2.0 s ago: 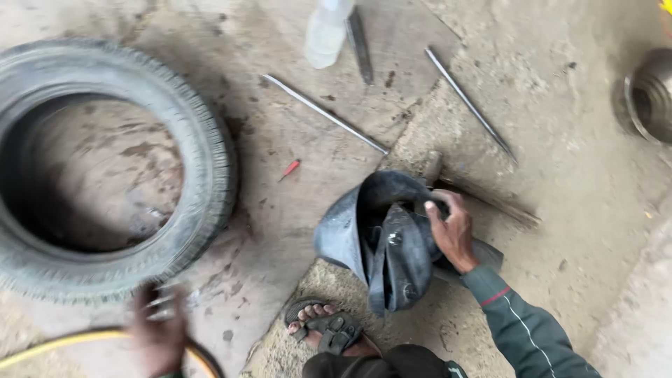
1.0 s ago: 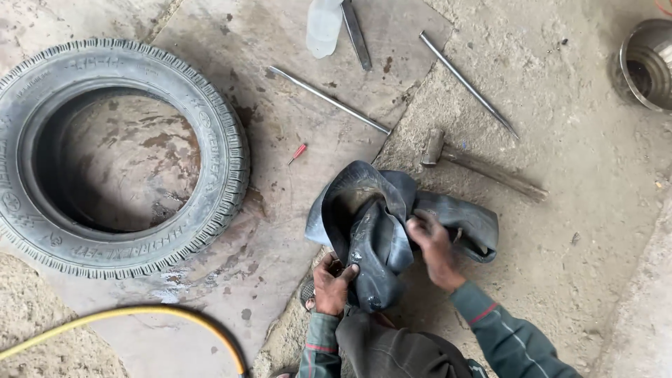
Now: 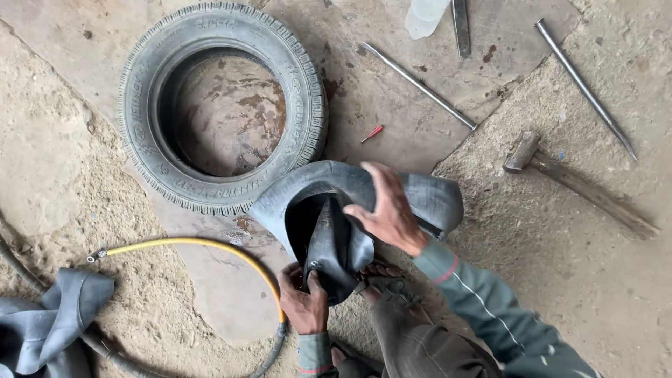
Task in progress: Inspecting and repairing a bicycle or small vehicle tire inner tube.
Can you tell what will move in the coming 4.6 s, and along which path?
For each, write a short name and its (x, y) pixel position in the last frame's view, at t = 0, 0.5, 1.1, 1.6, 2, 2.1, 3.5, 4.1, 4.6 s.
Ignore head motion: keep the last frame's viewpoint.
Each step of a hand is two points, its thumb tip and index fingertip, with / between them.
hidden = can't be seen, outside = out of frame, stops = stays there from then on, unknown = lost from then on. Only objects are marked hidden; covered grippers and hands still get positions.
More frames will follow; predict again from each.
grey rubber inner tube with blue stripe: (341, 215) (363, 203) (358, 217) (362, 215) (348, 220) (348, 220) (380, 201) (381, 210) (382, 214)
left hand: (311, 272)/(296, 267) (362, 257)/(326, 246) (375, 300)/(365, 279) (368, 304)/(356, 291) (347, 319)/(342, 296) (347, 317)/(342, 296) (237, 209)/(253, 216) (344, 270)/(331, 244) (364, 287)/(349, 251)
right hand: (350, 204)/(373, 166) (422, 179)/(414, 169) (365, 187)/(369, 135) (422, 119)/(414, 120) (381, 199)/(383, 165) (355, 206)/(355, 176) (491, 210)/(473, 196) (435, 237)/(426, 201) (416, 295)/(389, 260)

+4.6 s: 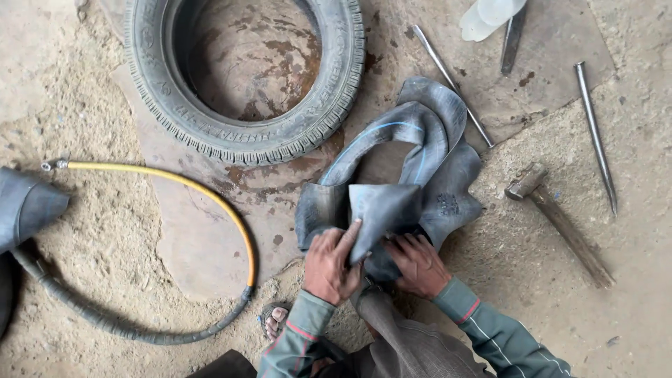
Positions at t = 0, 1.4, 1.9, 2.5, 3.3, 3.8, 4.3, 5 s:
grey rubber inner tube with blue stripe: (391, 189) (380, 218) (377, 221) (352, 210) (343, 187) (342, 188) (343, 177) (325, 164)
left hand: (363, 257)/(357, 218) (285, 222)/(286, 211) (300, 220)/(291, 201) (273, 205)/(265, 197) (266, 194)/(256, 190) (255, 220)/(252, 206) (312, 235)/(304, 221) (329, 241)/(319, 217)
right hand: (399, 276)/(381, 237) (451, 281)/(465, 288) (376, 244)/(369, 214) (392, 225)/(378, 200) (393, 197)/(361, 178) (379, 177)/(364, 169) (386, 186)/(355, 174) (352, 172)/(354, 152)

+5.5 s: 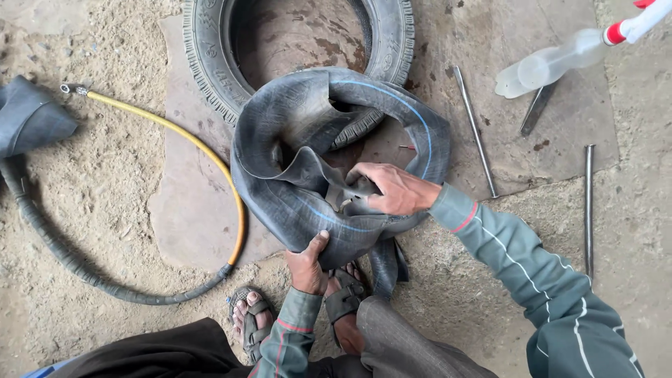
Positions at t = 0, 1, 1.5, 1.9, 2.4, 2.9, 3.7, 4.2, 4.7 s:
grey rubber inner tube with blue stripe: (334, 173) (329, 177) (334, 176) (340, 175) (342, 184) (355, 193) (358, 186) (353, 177) (358, 182)
left hand: (323, 235)/(314, 221) (322, 238)/(312, 228) (321, 240)/(310, 224) (306, 247)/(306, 232) (325, 260)/(325, 244) (351, 289)/(345, 254) (337, 272)/(332, 241) (315, 232)/(309, 215) (319, 233)/(294, 210)
right hand: (365, 201)/(355, 180) (357, 232)/(354, 225) (344, 233)/(349, 199) (330, 246)/(339, 211) (337, 268)/(346, 243) (313, 140)/(304, 149) (306, 181)/(309, 171) (306, 147)/(315, 139) (318, 192)/(314, 192)

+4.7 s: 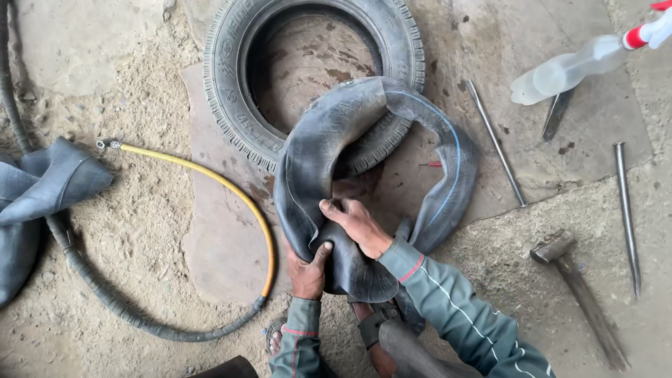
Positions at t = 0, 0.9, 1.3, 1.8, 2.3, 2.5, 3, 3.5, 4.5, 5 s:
grey rubber inner tube with blue stripe: (362, 189) (379, 214) (377, 183) (328, 155) (330, 137) (334, 137) (341, 146) (331, 144) (332, 138) (337, 141)
left hand: (329, 244)/(304, 224) (362, 193)/(330, 184) (355, 137)/(317, 130) (263, 174)/(240, 175) (340, 170)/(333, 166) (380, 145)/(364, 137) (345, 177)/(346, 166) (350, 160)/(299, 164) (320, 143)/(298, 135) (325, 127)/(310, 111)
right hand: (322, 205)/(320, 204) (382, 247)/(395, 250) (428, 216)/(443, 212) (304, 233)/(312, 222) (415, 159)/(433, 142) (414, 138)/(438, 123) (424, 121)/(420, 124) (417, 124)/(413, 134) (426, 124)/(421, 138) (428, 131)/(428, 139)

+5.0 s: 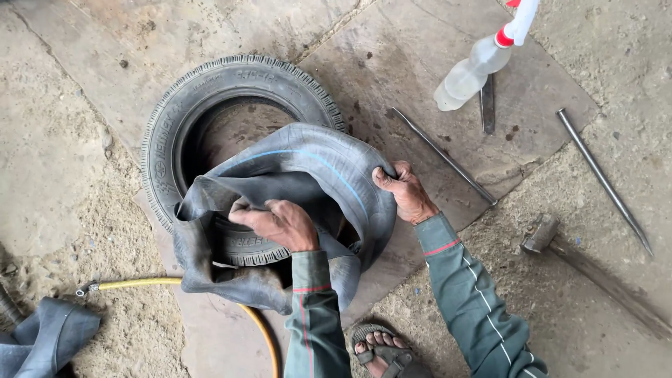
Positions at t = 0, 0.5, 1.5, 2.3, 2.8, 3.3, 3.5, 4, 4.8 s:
grey rubber inner tube with blue stripe: (289, 210) (296, 212) (297, 224) (233, 275) (180, 259) (223, 246) (248, 248) (267, 198) (305, 183)
left hand: (268, 205)/(249, 196) (313, 182)/(310, 172) (298, 169)/(291, 158) (178, 326)/(166, 296) outside/(23, 343) (226, 338)/(164, 320) (260, 322)/(208, 302) (227, 81)/(219, 90) (316, 275)/(307, 244)
right hand: (374, 174)/(378, 181) (373, 167)/(373, 177) (378, 242)/(374, 219) (361, 189)/(360, 171) (332, 247)/(312, 221) (314, 347)/(299, 332) (307, 347)/(291, 334) (370, 310)/(351, 302) (370, 252)/(351, 241)

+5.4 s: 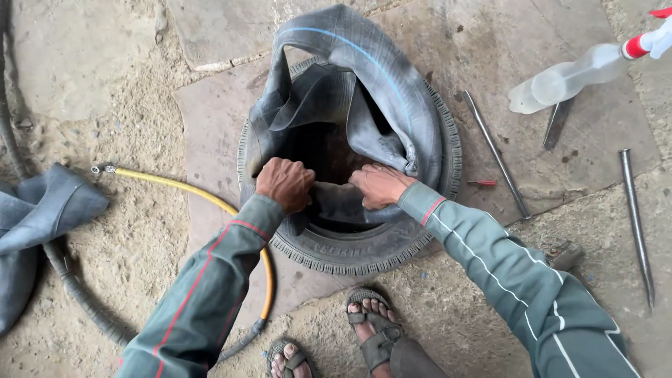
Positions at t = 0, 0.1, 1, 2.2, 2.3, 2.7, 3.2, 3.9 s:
grey rubber inner tube with blue stripe: (346, 126) (346, 129) (343, 142) (347, 147) (347, 145) (345, 145) (342, 135) (347, 134)
left hand: (311, 203)/(300, 190) (305, 204)/(302, 194) (333, 204)/(330, 204) (336, 255)/(334, 239) (337, 256)/(335, 238) (334, 253)/(334, 238) (361, 269)/(352, 232) (312, 209)/(277, 178)
right hand: (368, 203)/(356, 186) (368, 207)/(362, 195) (360, 235)/(363, 221) (353, 244)/(357, 232) (350, 241)/(355, 234) (360, 265)/(357, 236) (395, 263)/(375, 228) (339, 220)/(348, 207)

